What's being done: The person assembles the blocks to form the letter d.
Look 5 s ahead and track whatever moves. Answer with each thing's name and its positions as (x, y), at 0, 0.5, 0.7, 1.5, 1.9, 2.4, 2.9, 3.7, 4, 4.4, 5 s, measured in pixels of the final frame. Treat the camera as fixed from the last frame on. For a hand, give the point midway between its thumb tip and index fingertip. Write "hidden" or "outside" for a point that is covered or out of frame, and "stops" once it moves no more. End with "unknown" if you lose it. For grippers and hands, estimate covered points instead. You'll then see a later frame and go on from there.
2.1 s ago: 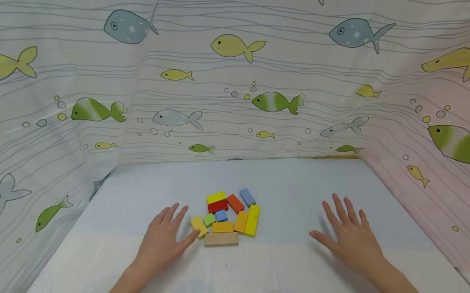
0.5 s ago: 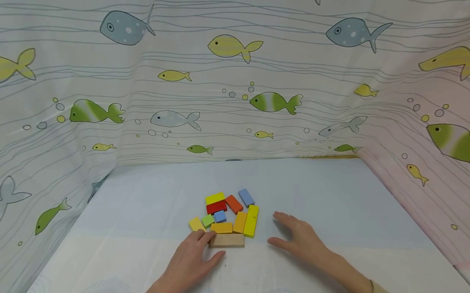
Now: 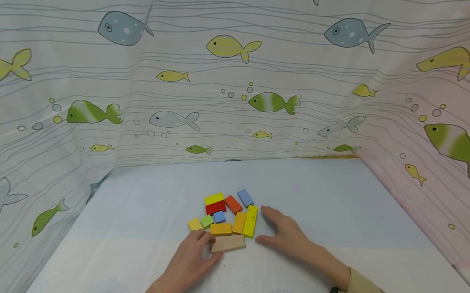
long natural wood block: (228, 243) (232, 249) (235, 251) (237, 257) (237, 258) (244, 264) (256, 266) (278, 261) (285, 260) (296, 257) (301, 254)
long bright yellow block: (250, 221) (250, 221) (250, 221) (260, 222) (263, 222) (268, 222) (275, 222) (286, 217) (292, 216) (296, 217) (297, 216)
left hand: (215, 251) (225, 258) (230, 259) (234, 265) (234, 262) (242, 269) (253, 270) (276, 268) (284, 267) (294, 268) (298, 265)
right hand: (254, 224) (247, 224) (248, 224) (259, 224) (261, 224) (266, 224) (272, 223) (285, 218) (290, 217) (294, 217) (295, 219)

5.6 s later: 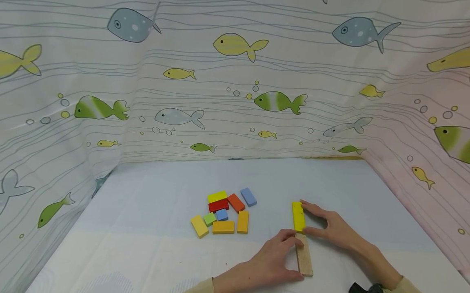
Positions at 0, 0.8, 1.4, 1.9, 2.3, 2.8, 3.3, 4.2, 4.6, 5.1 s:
left hand: (301, 265) (300, 263) (299, 261) (299, 260) (300, 259) (299, 259) (292, 249) (241, 224) stops
right hand: (297, 217) (296, 220) (295, 221) (296, 225) (295, 231) stops

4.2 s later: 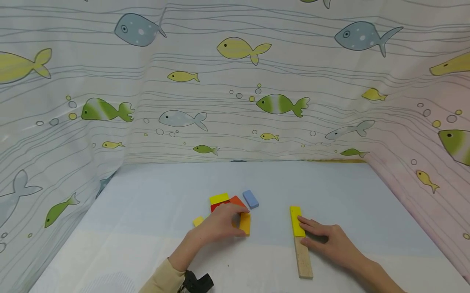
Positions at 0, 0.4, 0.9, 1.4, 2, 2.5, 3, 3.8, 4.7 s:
orange rectangular block: (245, 224) (245, 224) (246, 224) (246, 224) (246, 224) (250, 228) (257, 227) (277, 215) (293, 202)

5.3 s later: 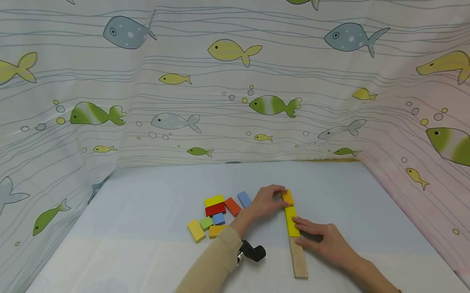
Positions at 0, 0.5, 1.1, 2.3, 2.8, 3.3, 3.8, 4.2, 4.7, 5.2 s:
left hand: (285, 198) (285, 199) (284, 199) (283, 197) (273, 203) (253, 211) (218, 217) (203, 222) (195, 227) (189, 224)

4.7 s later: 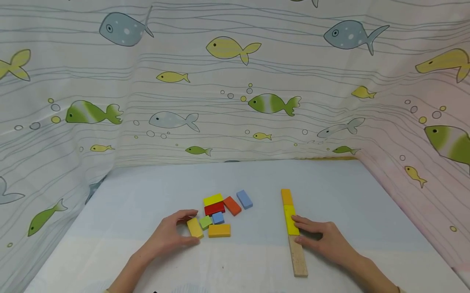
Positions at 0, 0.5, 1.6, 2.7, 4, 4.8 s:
pale yellow rectangular block: (195, 228) (192, 224) (192, 224) (194, 219) (239, 220) (263, 213)
left hand: (194, 227) (188, 223) (187, 223) (188, 219) (234, 222) (259, 214)

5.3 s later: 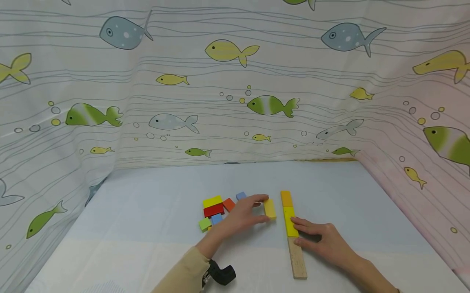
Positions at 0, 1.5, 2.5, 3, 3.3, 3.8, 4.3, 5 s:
pale yellow rectangular block: (269, 209) (284, 183) stops
left hand: (266, 209) (279, 182) (280, 182) (280, 182) (280, 183) (279, 183) (280, 181) (268, 188)

